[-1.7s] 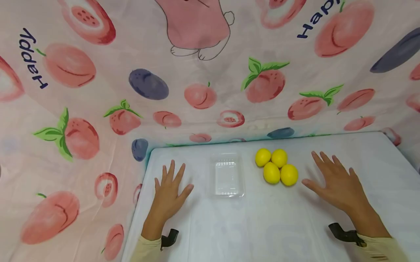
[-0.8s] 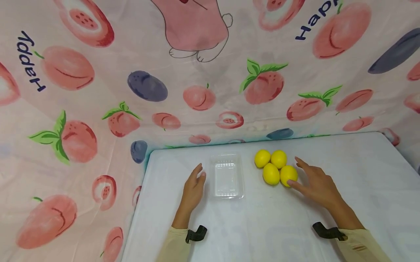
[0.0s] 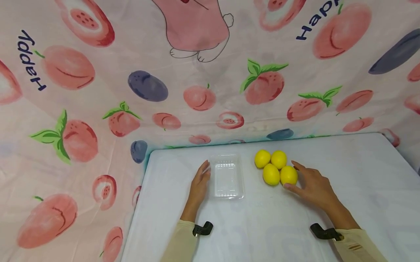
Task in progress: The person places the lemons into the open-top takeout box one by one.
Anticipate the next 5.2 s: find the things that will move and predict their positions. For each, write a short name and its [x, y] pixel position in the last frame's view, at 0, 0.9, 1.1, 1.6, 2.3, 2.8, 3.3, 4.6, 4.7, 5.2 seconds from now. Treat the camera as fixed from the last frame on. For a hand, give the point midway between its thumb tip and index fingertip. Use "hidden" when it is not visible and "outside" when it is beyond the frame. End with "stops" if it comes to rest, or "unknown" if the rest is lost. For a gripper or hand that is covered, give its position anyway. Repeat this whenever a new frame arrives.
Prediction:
yellow lemon: [289, 176] [289, 176] [289, 176] [289, 177] [290, 177] [290, 175] [285, 172] [270, 167] [268, 166] [258, 163]
right hand: [289, 174] [288, 177] [288, 177] [288, 178] [289, 177] [288, 176] [284, 173] [269, 167] [268, 167] [257, 164]

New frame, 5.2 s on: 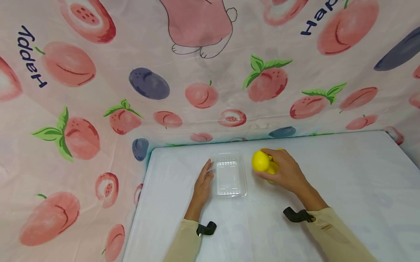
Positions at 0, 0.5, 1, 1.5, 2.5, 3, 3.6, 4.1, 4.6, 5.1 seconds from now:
yellow lemon: [261, 162] [252, 161] [243, 161] [235, 161] [223, 165] [222, 167] stops
right hand: [259, 162] [251, 162] [242, 162] [234, 161] [222, 165] stops

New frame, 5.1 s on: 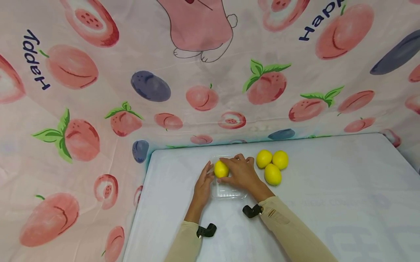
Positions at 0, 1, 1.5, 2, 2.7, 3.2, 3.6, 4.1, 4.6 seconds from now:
right hand: [221, 169] [227, 162] [241, 151] [261, 148] [277, 151] [279, 154] stops

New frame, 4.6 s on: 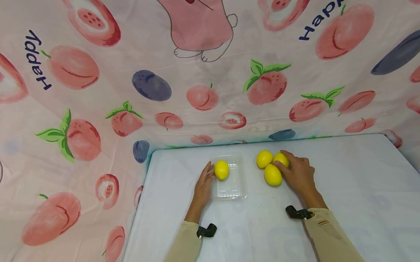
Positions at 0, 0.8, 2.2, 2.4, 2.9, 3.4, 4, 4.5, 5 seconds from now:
yellow lemon: [281, 160] [284, 158] [263, 155] [259, 155] [248, 157] [241, 160] [235, 162] stops
right hand: [279, 156] [282, 153] [260, 152] [256, 153] [246, 155] [237, 157] [231, 161] stops

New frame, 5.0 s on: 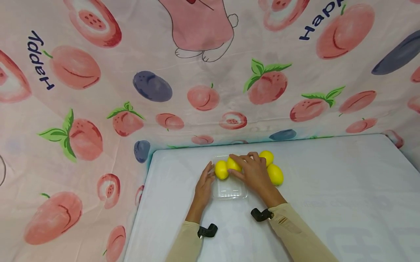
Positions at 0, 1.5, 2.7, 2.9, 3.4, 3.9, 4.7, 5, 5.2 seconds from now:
right hand: [230, 163] [232, 163] [234, 166] [233, 167] [233, 166] [234, 165] [244, 157] [255, 154] [262, 153]

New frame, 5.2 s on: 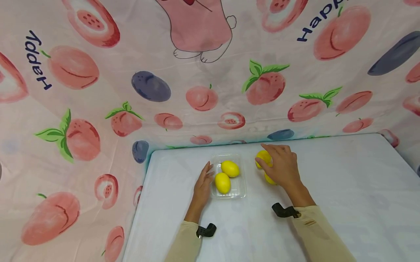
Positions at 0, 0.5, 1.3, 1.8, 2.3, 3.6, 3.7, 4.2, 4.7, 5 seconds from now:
yellow lemon: [270, 178] [270, 178] [270, 178] [273, 176] [272, 176] [269, 175] [267, 175] [255, 175] [243, 178] [239, 180]
right hand: [260, 152] [273, 156] [273, 167] [272, 169] [271, 171] [268, 170] [266, 170] [251, 170] [240, 174] [236, 176]

